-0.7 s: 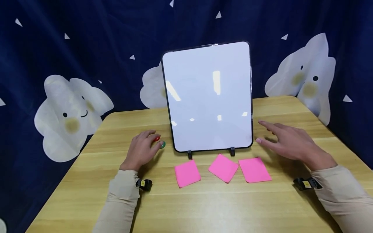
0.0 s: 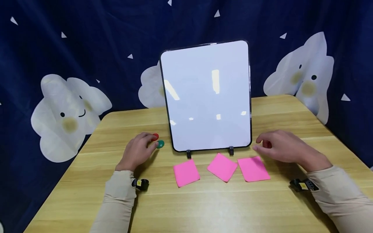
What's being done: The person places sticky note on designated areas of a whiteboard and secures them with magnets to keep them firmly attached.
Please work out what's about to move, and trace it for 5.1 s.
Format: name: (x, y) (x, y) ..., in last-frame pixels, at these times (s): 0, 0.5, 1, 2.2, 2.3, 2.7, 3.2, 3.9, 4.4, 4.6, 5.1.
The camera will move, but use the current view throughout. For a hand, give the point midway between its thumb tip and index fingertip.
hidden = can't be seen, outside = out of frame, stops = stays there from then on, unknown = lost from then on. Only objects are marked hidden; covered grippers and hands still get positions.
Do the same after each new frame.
pink sticky note: (254, 169) (254, 169) (254, 169) (253, 166) (253, 166) (254, 167) (253, 164) stops
left hand: (156, 142) (150, 142) (145, 143) (144, 148) stops
right hand: (255, 147) (254, 156) (255, 159) (258, 160) (257, 160) (257, 159) (258, 155) (256, 153) stops

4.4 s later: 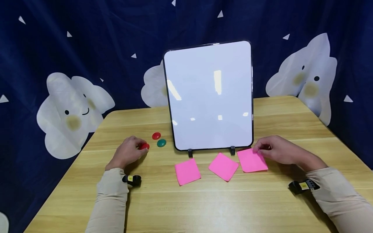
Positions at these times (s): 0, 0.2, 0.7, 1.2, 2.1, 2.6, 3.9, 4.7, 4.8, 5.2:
pink sticky note: (252, 161) (252, 160) (253, 161) (250, 159) (247, 152) (245, 149) (242, 130) (240, 116) (240, 115) (239, 109)
round red magnet: (145, 147) (145, 147) (145, 147) (145, 146) (146, 141) (145, 140) (149, 141) stops
left hand: (144, 148) (144, 148) (144, 148) (145, 148) (146, 142) (146, 143) (149, 144) stops
right hand: (256, 153) (256, 153) (256, 152) (254, 150) (253, 146) (251, 143) (250, 124) (249, 109) (248, 108) (247, 103)

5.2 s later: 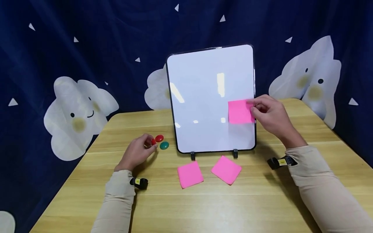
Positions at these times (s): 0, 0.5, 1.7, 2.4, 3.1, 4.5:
pink sticky note: (241, 112) (243, 107) (242, 104) stops
round red magnet: (153, 142) (155, 141) (155, 142) (157, 138) (162, 134) (181, 130)
left hand: (154, 144) (155, 144) (156, 144) (158, 140) (162, 134) (179, 131)

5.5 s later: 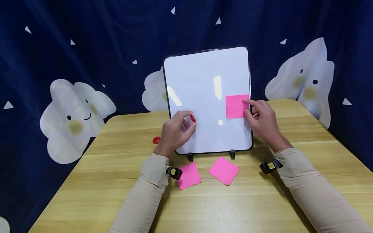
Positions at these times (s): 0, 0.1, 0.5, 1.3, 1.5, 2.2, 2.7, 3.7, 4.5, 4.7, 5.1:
round red magnet: (193, 119) (195, 118) (200, 116) (217, 110) (219, 109) (228, 101) (234, 99) (238, 97) stops
left hand: (193, 120) (195, 119) (201, 117) (220, 110) (222, 109) (229, 102) (236, 100) (239, 97) stops

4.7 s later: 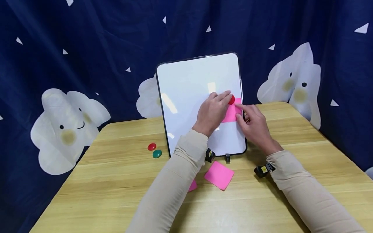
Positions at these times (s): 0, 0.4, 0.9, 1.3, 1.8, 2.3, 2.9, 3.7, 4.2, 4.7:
left hand: (230, 101) (230, 100) (230, 100) (226, 104) (216, 112) (202, 129) (189, 138) (179, 146) (169, 145) (157, 141)
right hand: (236, 110) (237, 110) (237, 110) (238, 110) (239, 110) (240, 110) (239, 113) (228, 127) (218, 138) (213, 145)

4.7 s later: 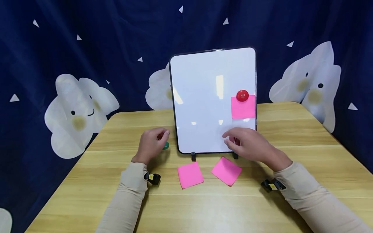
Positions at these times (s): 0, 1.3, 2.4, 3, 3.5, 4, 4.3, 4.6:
left hand: (167, 134) (163, 142) (165, 147) stops
right hand: (224, 141) (224, 161) (226, 171) (224, 172) (223, 172) (222, 172) (223, 171) (221, 168)

